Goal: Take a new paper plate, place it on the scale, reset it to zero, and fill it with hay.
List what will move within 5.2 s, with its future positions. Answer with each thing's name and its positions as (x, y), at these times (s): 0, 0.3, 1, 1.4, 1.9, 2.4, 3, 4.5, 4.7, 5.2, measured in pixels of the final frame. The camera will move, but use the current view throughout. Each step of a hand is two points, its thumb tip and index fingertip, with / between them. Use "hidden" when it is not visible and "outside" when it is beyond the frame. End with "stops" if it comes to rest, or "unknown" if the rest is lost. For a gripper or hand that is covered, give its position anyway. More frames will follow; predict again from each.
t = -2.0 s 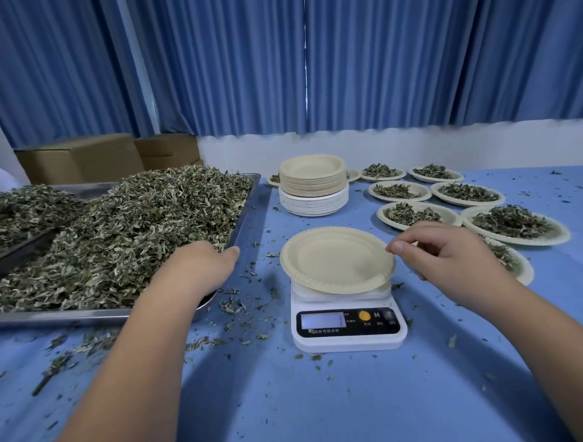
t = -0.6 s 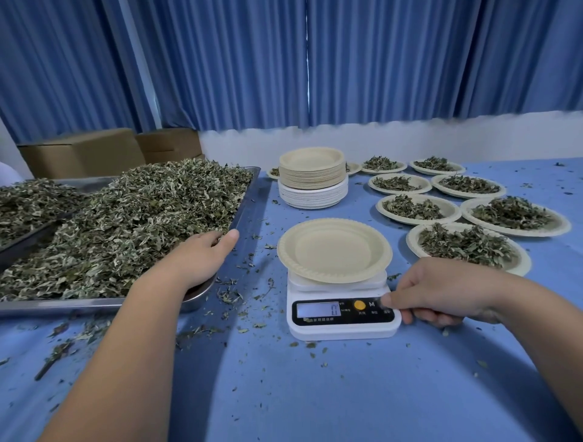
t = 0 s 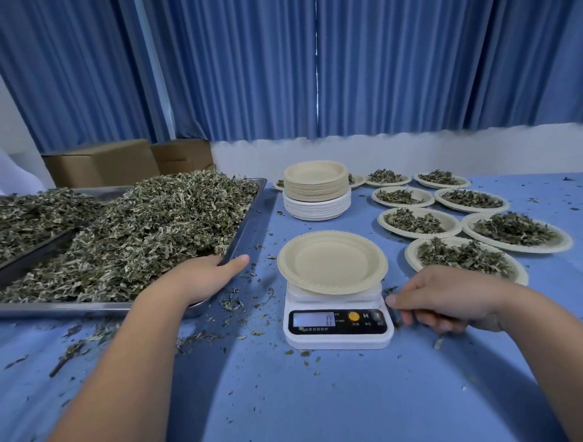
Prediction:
handful of hay: hidden hidden (199, 263) (210, 226) (332, 214) (332, 259) stops
handful of hay: hidden hidden hidden hidden hidden hidden hidden (196, 237) (197, 231) (236, 203)
left hand: (247, 252)/(229, 260) (231, 255)/(216, 262) (214, 260)/(208, 271) (224, 220)/(220, 237) (349, 210)/(337, 219) (335, 210)/(337, 217) (211, 262)/(200, 240) (196, 235)/(200, 232) (200, 221)/(188, 234) (242, 184)/(227, 206)
right hand: (383, 303)/(409, 325) (385, 295)/(409, 317) (388, 288)/(403, 309) (387, 276)/(396, 296) (389, 272)/(394, 290) stops

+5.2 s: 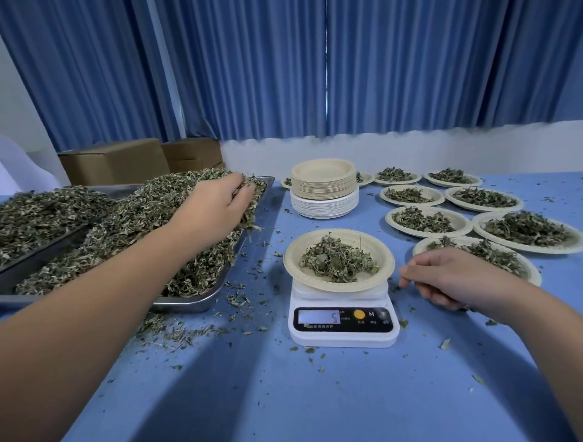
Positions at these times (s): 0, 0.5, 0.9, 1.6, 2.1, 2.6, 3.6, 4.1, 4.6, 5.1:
handful of hay: (246, 202) (339, 220) (338, 253) (338, 253) (338, 253) (338, 253) hidden hidden hidden hidden
pinch of hay: hidden hidden hidden hidden hidden hidden (317, 232) (256, 201) hidden hidden
left hand: (252, 183)/(237, 205) (352, 196)/(341, 212) (363, 207)/(352, 225) (345, 206)/(353, 208) (244, 194)/(251, 189) (264, 216)/(270, 196) (313, 230)/(319, 227) (251, 200)/(253, 194) (240, 215)/(229, 213) (248, 251)/(231, 252)

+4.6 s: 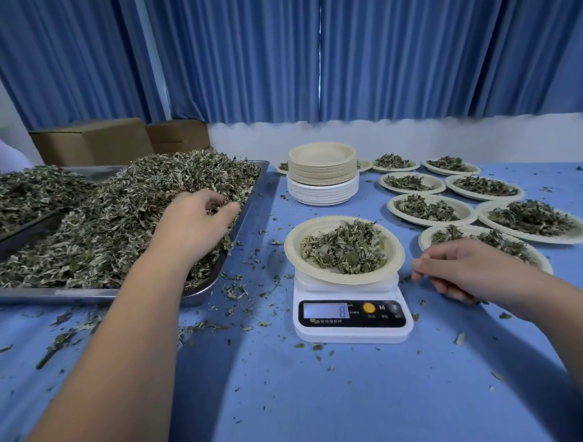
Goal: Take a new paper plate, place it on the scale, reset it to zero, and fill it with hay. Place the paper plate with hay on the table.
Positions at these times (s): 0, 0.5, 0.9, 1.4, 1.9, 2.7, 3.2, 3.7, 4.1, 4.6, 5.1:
beige paper plate: (344, 250) (344, 250) (344, 250) (344, 250) (346, 249) (496, 252) outside outside outside outside outside
left hand: (236, 200)/(223, 198) (244, 240)/(225, 241) (225, 208)/(223, 225) (337, 199)/(343, 204) (295, 212)/(280, 242) (419, 240)/(423, 211) (432, 268)/(445, 259) (423, 263)/(439, 260) (414, 255)/(427, 251) (305, 212)/(314, 211) (288, 219)/(296, 230)
right hand: (408, 265)/(415, 287) (410, 265)/(416, 286) (408, 265)/(415, 286) (408, 258)/(414, 279) (401, 243)/(398, 258) (569, 263)/(556, 258) outside outside outside (474, 225)/(471, 228) (330, 172)/(328, 166)

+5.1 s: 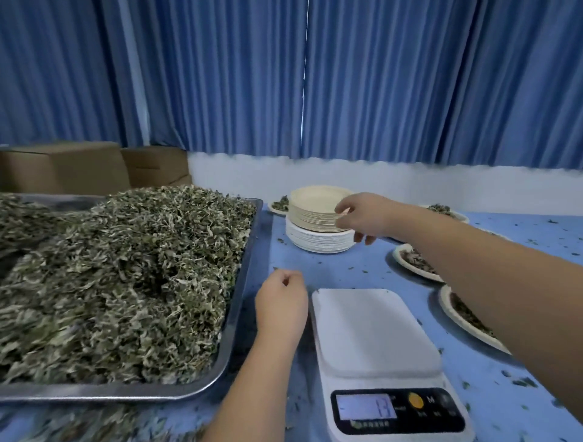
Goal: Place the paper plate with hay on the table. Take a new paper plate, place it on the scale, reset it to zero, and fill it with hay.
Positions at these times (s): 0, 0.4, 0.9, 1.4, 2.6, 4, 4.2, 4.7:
beige paper plate: (322, 200) (313, 198) (312, 199) (313, 192) (370, 318) (401, 329) stops
left hand: (295, 272)/(304, 286) (289, 272)/(301, 275) (289, 270)/(300, 275) (288, 270)/(300, 272) (271, 261)/(284, 264) (236, 327)/(208, 322) (234, 328)/(208, 325) (232, 320)/(206, 325)
right hand: (337, 221)/(333, 213) (327, 209)/(326, 221) (320, 205)/(317, 212) (326, 190)/(324, 194) (404, 346)/(380, 344) (444, 320)/(469, 358) (440, 394)/(485, 428) (434, 376)/(473, 409)

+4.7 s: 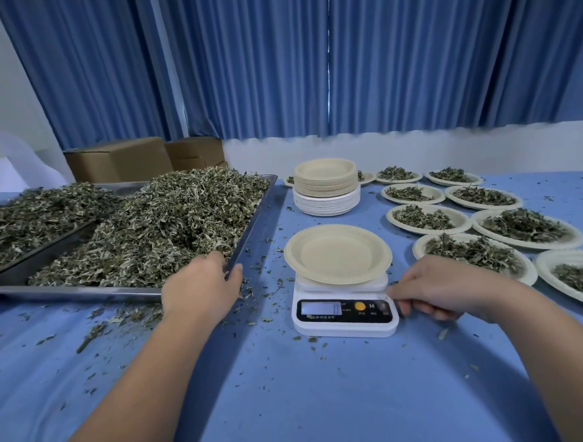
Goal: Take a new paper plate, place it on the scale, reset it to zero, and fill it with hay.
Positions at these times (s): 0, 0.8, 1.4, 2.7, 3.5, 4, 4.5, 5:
handful of hay: hidden hidden (214, 266) (354, 229) (342, 254) stops
handful of hay: hidden hidden hidden hidden hidden hidden (213, 265) (219, 242)
left hand: (237, 258)/(221, 263) (241, 265)/(219, 274) (236, 260)/(220, 274) (374, 225)/(357, 229) (249, 231)/(224, 265) (246, 256)/(231, 274) (235, 258)/(219, 278) (238, 237)/(216, 242)
right hand: (384, 295)/(407, 315) (383, 277)/(401, 301) (382, 274)/(397, 299) (383, 273)/(395, 295) stops

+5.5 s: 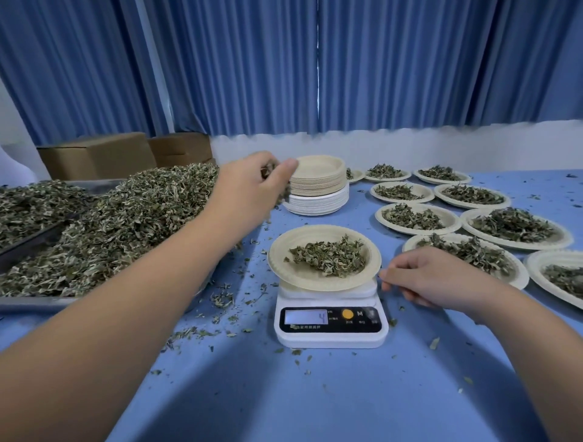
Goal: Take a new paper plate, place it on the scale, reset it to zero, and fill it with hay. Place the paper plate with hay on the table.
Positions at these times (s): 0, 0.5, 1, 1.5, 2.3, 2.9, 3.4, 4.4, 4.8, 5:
beige paper plate: (324, 258) (324, 258) (324, 258) (324, 258) (324, 258) (328, 254) (401, 265) outside outside outside
handful of hay: (275, 180) (325, 247) (325, 247) (325, 247) (325, 247) (329, 244) (401, 255) outside outside outside
left hand: (292, 158)/(284, 178) (331, 200)/(334, 198) (220, 233)/(212, 239) (267, 249)/(270, 235) (267, 229)/(272, 224) (264, 225)/(276, 226) (311, 238)/(327, 235) outside outside outside
right hand: (376, 272)/(387, 295) (377, 273)/(388, 296) (377, 273)/(390, 296) (372, 273)/(383, 296) (383, 251)/(387, 273) (385, 259)/(377, 268) (469, 284)/(454, 282) outside outside outside

